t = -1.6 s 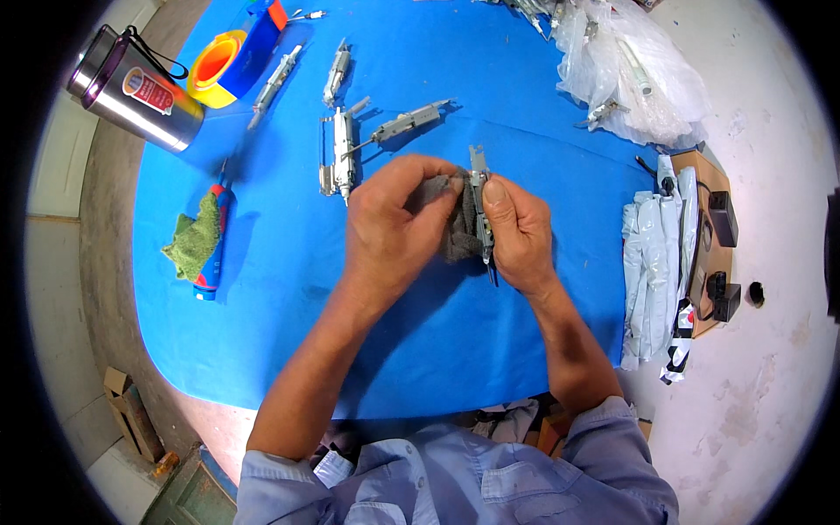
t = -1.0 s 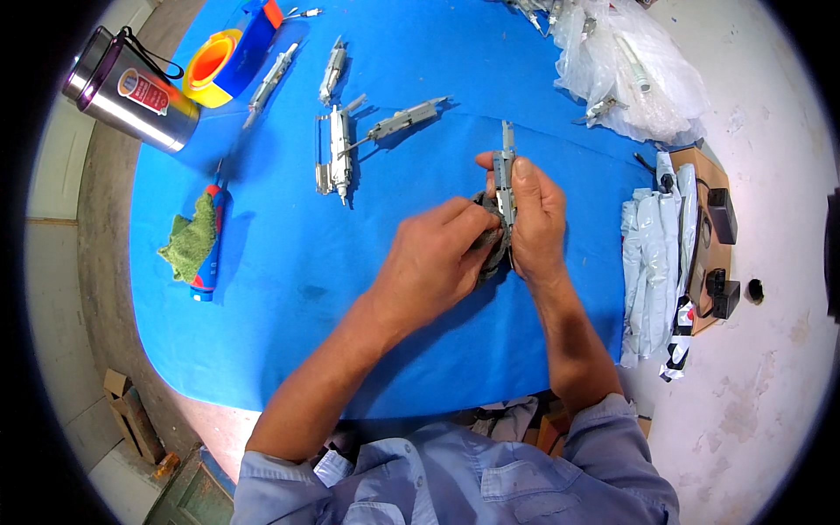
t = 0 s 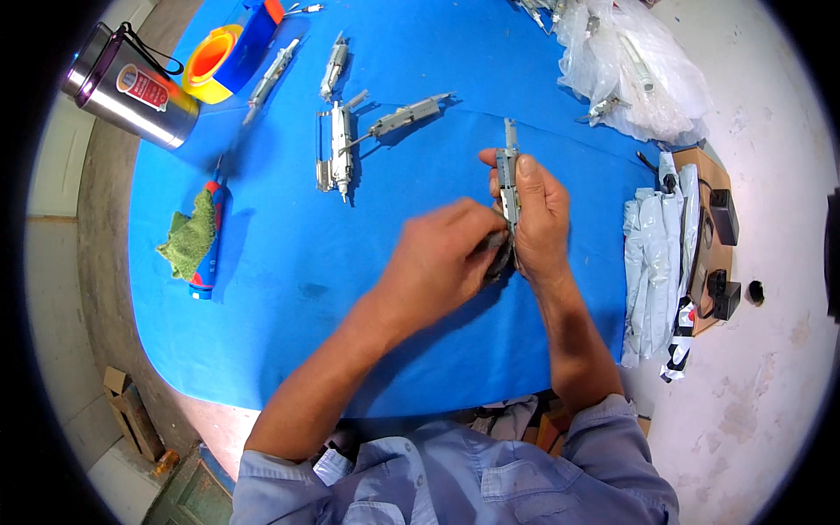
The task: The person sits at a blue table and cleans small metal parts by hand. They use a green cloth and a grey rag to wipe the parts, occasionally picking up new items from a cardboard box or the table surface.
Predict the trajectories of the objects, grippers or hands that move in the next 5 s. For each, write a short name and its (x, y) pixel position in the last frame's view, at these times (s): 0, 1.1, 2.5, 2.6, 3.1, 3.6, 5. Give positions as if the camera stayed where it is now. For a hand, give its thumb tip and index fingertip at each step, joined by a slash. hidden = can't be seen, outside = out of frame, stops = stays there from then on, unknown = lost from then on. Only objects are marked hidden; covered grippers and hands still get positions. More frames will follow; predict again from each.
grey and white metal part: (509, 186) (496, 190) (483, 205) (488, 202) (512, 188) (477, 206) (494, 187)
grey rag: (497, 252) (487, 243) (459, 221) (469, 229) (500, 258) (453, 214) (483, 244)
left hand: (491, 239)/(495, 225) (487, 223)/(486, 209) (458, 181)/(451, 174) (470, 196)/(464, 186) (500, 241)/(502, 230) (451, 179)/(447, 170) (490, 223)/(486, 214)
right hand: (522, 159)/(483, 160) (501, 167)/(481, 166) (486, 176)/(457, 176) (493, 170)/(462, 172) (526, 152)/(483, 156) (488, 175)/(452, 180) (509, 158)/(464, 158)

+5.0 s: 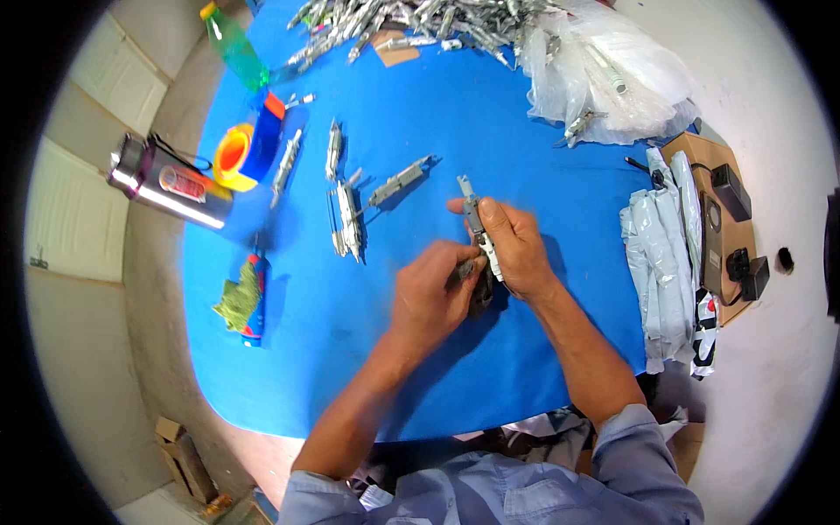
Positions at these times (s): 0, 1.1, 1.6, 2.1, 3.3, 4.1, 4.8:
grey and white metal part: (479, 228) (461, 340) (378, 492) (338, 486) (344, 463) stops
grey rag: (475, 280) (349, 471) (356, 508) (342, 500) (366, 498) (367, 496) (361, 491)
left hand: (477, 260)/(473, 253) (327, 469)/(316, 455) (337, 501)/(334, 492) (328, 491)/(326, 484) (364, 493)/(358, 489) (360, 488)/(355, 484) (350, 483)/(344, 480)
right hand: (485, 201)/(451, 208) (461, 316)/(418, 315) (370, 480)/(347, 483) (325, 470)/(306, 473) (330, 446)/(314, 451) stops

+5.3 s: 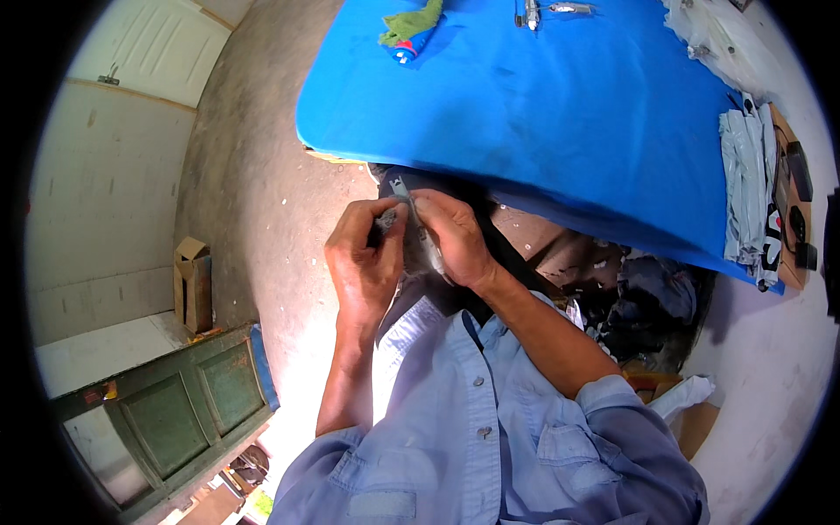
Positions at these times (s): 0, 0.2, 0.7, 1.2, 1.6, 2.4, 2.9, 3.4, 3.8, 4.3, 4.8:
grey and white metal part: (415, 220) (432, 219) (428, 225) (426, 231) (430, 228) (433, 235) (427, 237) (426, 246) (431, 236) stops
grey rag: (409, 244) (429, 266) (416, 251) (412, 252) (439, 277) (440, 288) (436, 282) (404, 247) (445, 297) (443, 311) (443, 307)
left hand: (400, 218)/(396, 210) (427, 249)/(422, 240) (418, 240)/(414, 231) (408, 232)/(403, 224) (442, 272)/(439, 261) (439, 277)/(439, 269) (432, 274)/(431, 264) (406, 234)/(402, 224) (444, 293)/(445, 281) (453, 309)/(454, 301) (451, 307)/(452, 298)
right hand: (422, 198)/(397, 204) (428, 192)/(407, 192) (422, 196)/(408, 194) (415, 203)/(412, 198) (418, 204)/(420, 197) (414, 204)/(421, 205) (407, 199)/(413, 210) (408, 195)/(409, 216) (419, 186)/(418, 210) (422, 183)/(418, 203) (431, 179)/(419, 205)

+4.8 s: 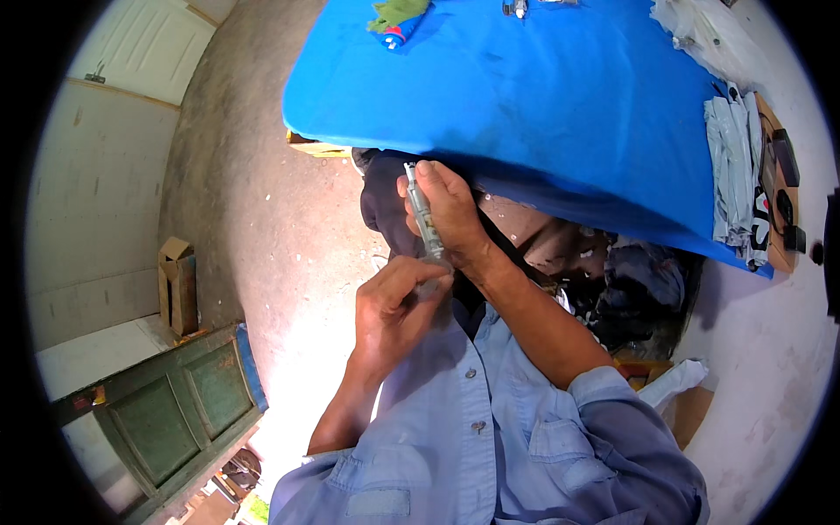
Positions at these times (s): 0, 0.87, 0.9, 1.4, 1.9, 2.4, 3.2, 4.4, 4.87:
grey and white metal part: (424, 217) (420, 214) (419, 214) (400, 211) (416, 192) (410, 200) (421, 204) (402, 222) (404, 206)
grey rag: (434, 289) (441, 295) (439, 295) (420, 292) (414, 268) (424, 279) (436, 291) (382, 200) (406, 215)
left hand: (443, 288)/(444, 279) (429, 271)/(433, 265) (428, 271)/(432, 266) (410, 268)/(412, 271) (389, 249)/(399, 241) (428, 264)/(424, 261) (411, 265)/(429, 274) (380, 211)/(378, 188) (405, 231)/(405, 205)
right hand: (420, 160)/(407, 187) (432, 156)/(407, 176) (430, 157)/(406, 177) (403, 184)/(382, 185) (428, 164)/(400, 157) (411, 187)/(388, 179) (437, 183)/(401, 174) (408, 206)/(385, 201) (416, 197)/(389, 193)

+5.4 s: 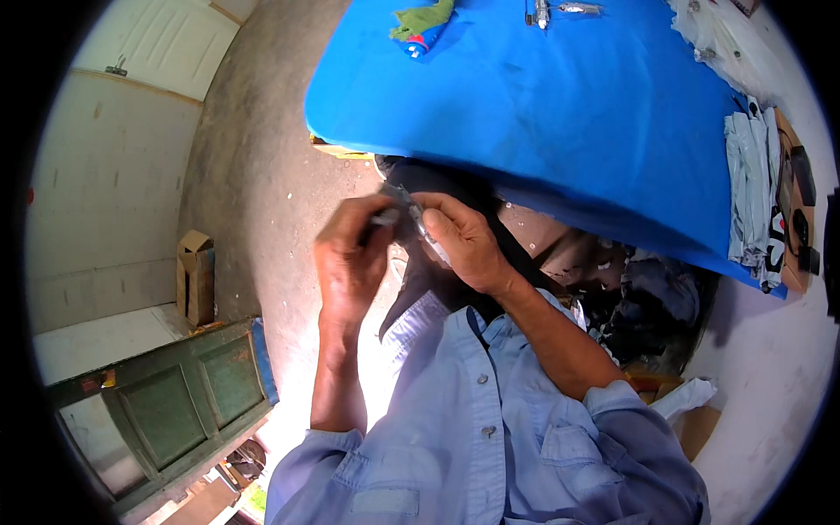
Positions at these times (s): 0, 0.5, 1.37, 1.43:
grey and white metal part: (424, 230) (415, 227) (470, 160) (478, 141)
grey rag: (394, 213) (386, 212) (442, 166) (451, 147)
left hand: (387, 226)/(388, 206) (371, 221)/(373, 200) (434, 145)/(423, 141) (452, 132)/(444, 124)
right hand: (425, 211)/(406, 206) (417, 220)/(403, 206) (473, 168)/(458, 148) (482, 157)/(470, 132)

